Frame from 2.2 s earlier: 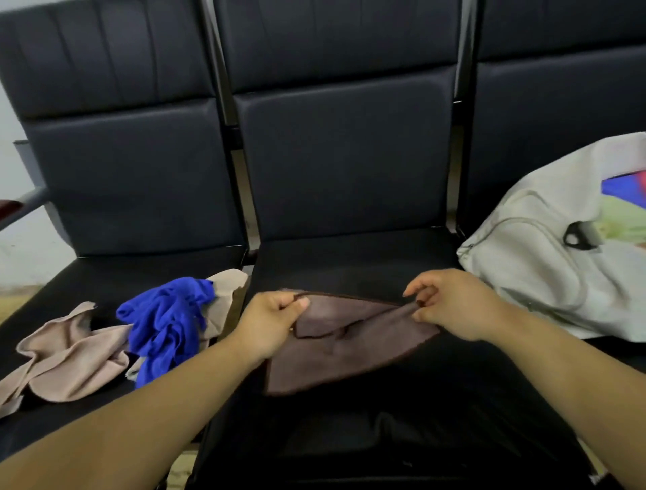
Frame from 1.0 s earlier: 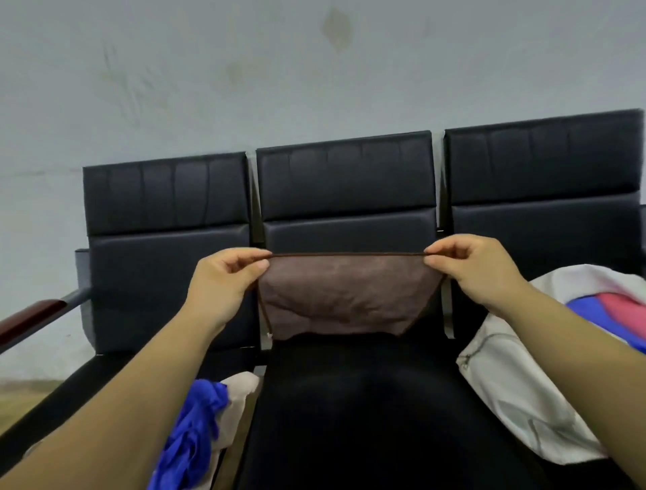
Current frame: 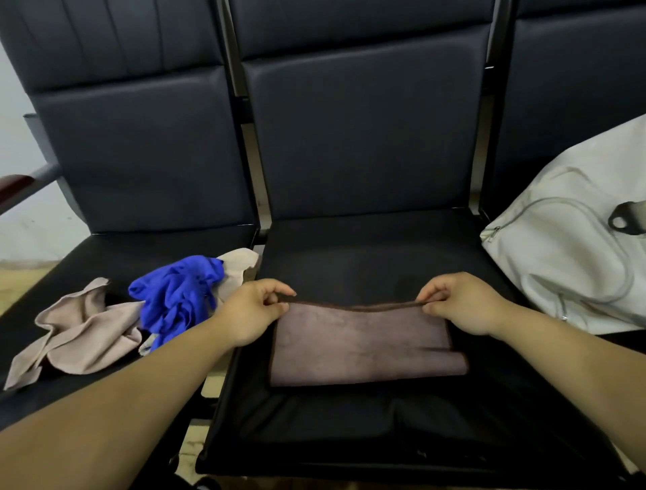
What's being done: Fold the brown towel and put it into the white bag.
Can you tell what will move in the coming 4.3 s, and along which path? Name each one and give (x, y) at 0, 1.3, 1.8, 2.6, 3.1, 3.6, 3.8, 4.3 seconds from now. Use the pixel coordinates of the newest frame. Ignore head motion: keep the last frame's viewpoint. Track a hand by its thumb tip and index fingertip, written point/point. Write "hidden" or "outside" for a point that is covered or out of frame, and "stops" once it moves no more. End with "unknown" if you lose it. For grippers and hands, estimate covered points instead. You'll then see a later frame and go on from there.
brown towel: (363, 345) (373, 313) (377, 314) (381, 315) (389, 324) (397, 344) (389, 332) (381, 317)
left hand: (286, 304)/(295, 295) (403, 372)/(395, 338) (403, 384)/(394, 348) (400, 393)/(395, 360) (376, 395)/(390, 367) (350, 337)/(360, 333) (339, 292)/(350, 290) (341, 280)/(340, 269)
right hand: (425, 311)/(419, 305) (439, 369)/(442, 357) (435, 368)/(436, 348) (451, 359)/(439, 343) (447, 400)/(429, 376) (444, 332)/(432, 331) (419, 294)/(409, 292) (398, 281)/(393, 278)

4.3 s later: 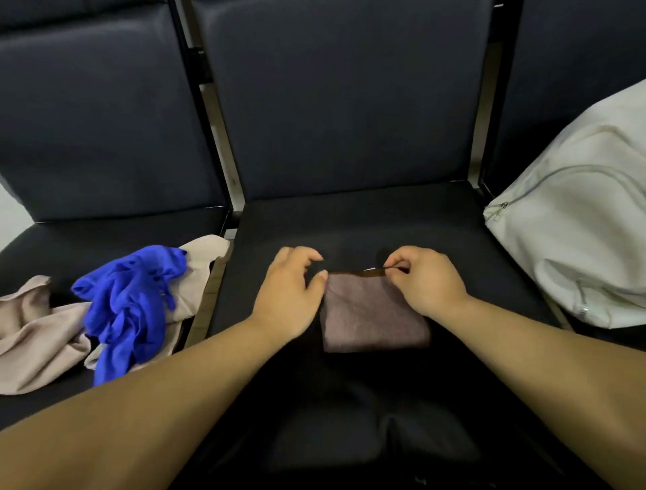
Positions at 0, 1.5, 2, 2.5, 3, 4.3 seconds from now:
brown towel: (371, 312) (346, 306) (365, 342) (358, 332) (359, 339) outside
left hand: (323, 271)/(322, 258) (328, 325)/(339, 299) (327, 333)/(338, 306) (323, 316)/(327, 296) (335, 335)/(343, 309) outside
right hand: (390, 269)/(384, 266) (377, 325)/(362, 307) (396, 320)/(389, 311) (386, 313)/(384, 299) (375, 342)/(369, 339) outside

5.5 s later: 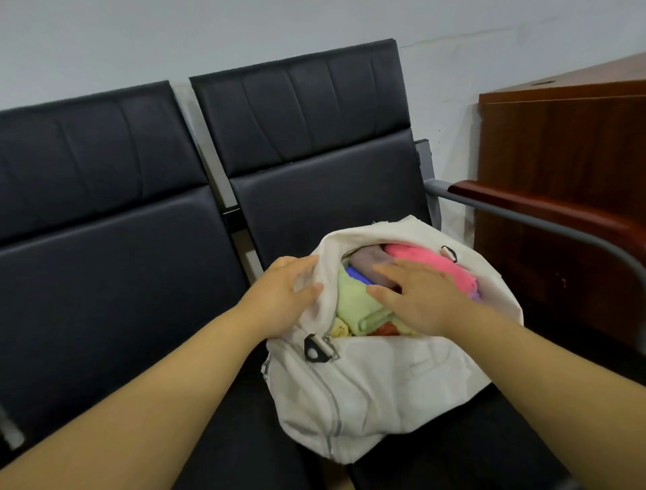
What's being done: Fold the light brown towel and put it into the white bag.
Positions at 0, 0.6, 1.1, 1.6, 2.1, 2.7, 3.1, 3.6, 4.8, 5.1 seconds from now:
left hand: (319, 279)/(317, 250) outside outside outside outside outside outside outside outside outside
right hand: (371, 282)/(373, 265) outside outside outside outside outside outside outside (40, 311)/(33, 302) outside

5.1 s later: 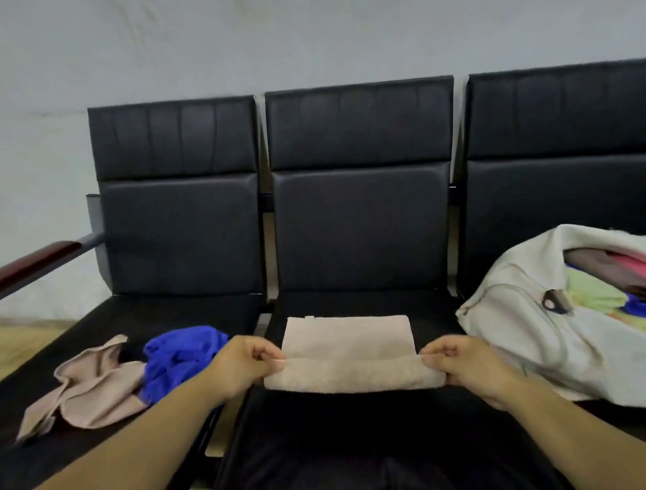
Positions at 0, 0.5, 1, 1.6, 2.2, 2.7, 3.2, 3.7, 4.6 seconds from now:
light brown towel: (350, 356) (356, 385) (356, 381) (360, 377) (369, 389) (371, 398) (363, 389) (363, 387) (373, 418)
left hand: (278, 369)/(282, 367) (293, 346)/(299, 346) (295, 342)/(295, 326) (354, 397)/(353, 372) (348, 452)/(360, 442) (339, 373)/(342, 371) (330, 356)/(333, 342) (344, 386)/(352, 384) (340, 406)/(351, 393)
right hand: (426, 363)/(422, 360) (414, 359)/(410, 358) (412, 349)/(409, 339) (404, 441)/(397, 434) (410, 452)/(399, 446) (398, 375)/(395, 372) (387, 353)/(385, 351) (375, 393)/(371, 375) (395, 416)/(390, 403)

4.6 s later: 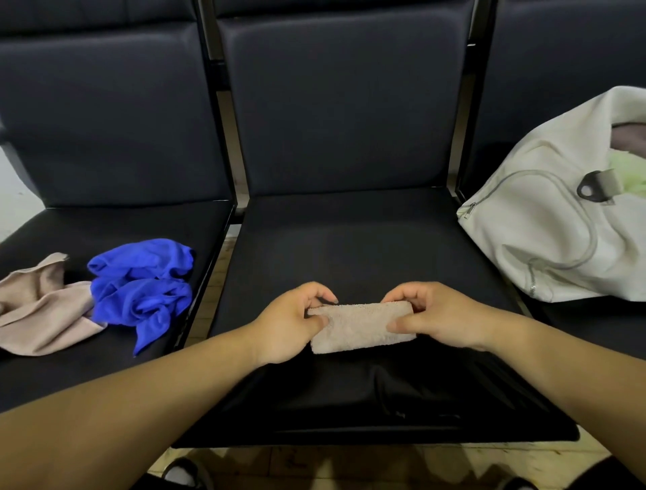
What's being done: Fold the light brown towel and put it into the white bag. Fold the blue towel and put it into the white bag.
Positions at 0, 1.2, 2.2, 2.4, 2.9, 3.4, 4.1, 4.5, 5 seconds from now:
light brown towel: (361, 326) (371, 332) outside outside (634, 135) (617, 145) outside stops
blue towel: (141, 305) (141, 305) (141, 305) (141, 305) (141, 305) (141, 305) (141, 305) (141, 305) (189, 298)
left hand: (324, 316)/(336, 303) (341, 328)/(355, 322) outside outside (589, 117)/(600, 107) (606, 104)/(615, 81) (394, 199)/(392, 157) (130, 283)/(118, 245) (170, 289)/(172, 264)
right hand: (387, 324)/(381, 311) (376, 334)/(374, 330) outside outside outside/(645, 136) (643, 142)/(609, 144) (492, 176)/(491, 147) (217, 266)/(225, 234) (204, 290)/(199, 256)

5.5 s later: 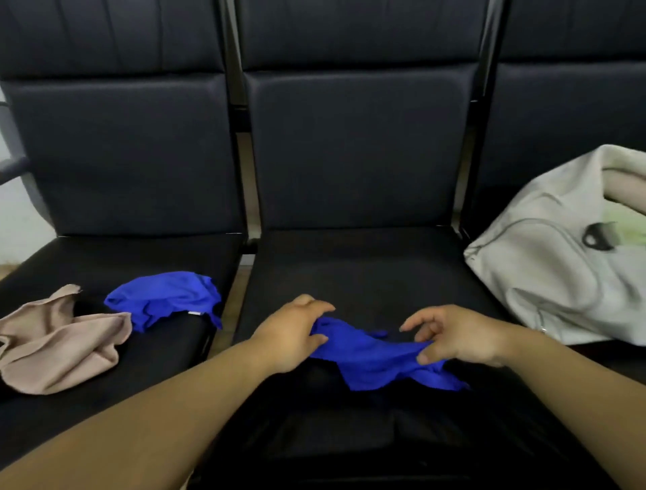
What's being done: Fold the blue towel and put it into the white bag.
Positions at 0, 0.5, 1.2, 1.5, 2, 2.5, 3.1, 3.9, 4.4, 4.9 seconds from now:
blue towel: (376, 359) (367, 334) (376, 366) (388, 360) (453, 352) (423, 335) (387, 333) (363, 150) (354, 293) (360, 361)
left hand: (326, 335)/(333, 303) (384, 375)/(387, 363) (341, 367)/(367, 376) (409, 389)/(417, 364) (424, 337)/(429, 321) (334, 310)/(348, 298) (251, 299)/(255, 287) (216, 80)/(216, 66) (247, 323)/(250, 319) (257, 328)/(261, 324)
right hand: (426, 368)/(407, 337) (451, 390)/(439, 363) (469, 401)/(455, 394) (469, 403)/(456, 387) (496, 305)/(502, 298) (504, 279)/(514, 276) (499, 265)/(502, 255) (492, 58)/(499, 48) (456, 309)/(454, 301) (449, 326)/(447, 320)

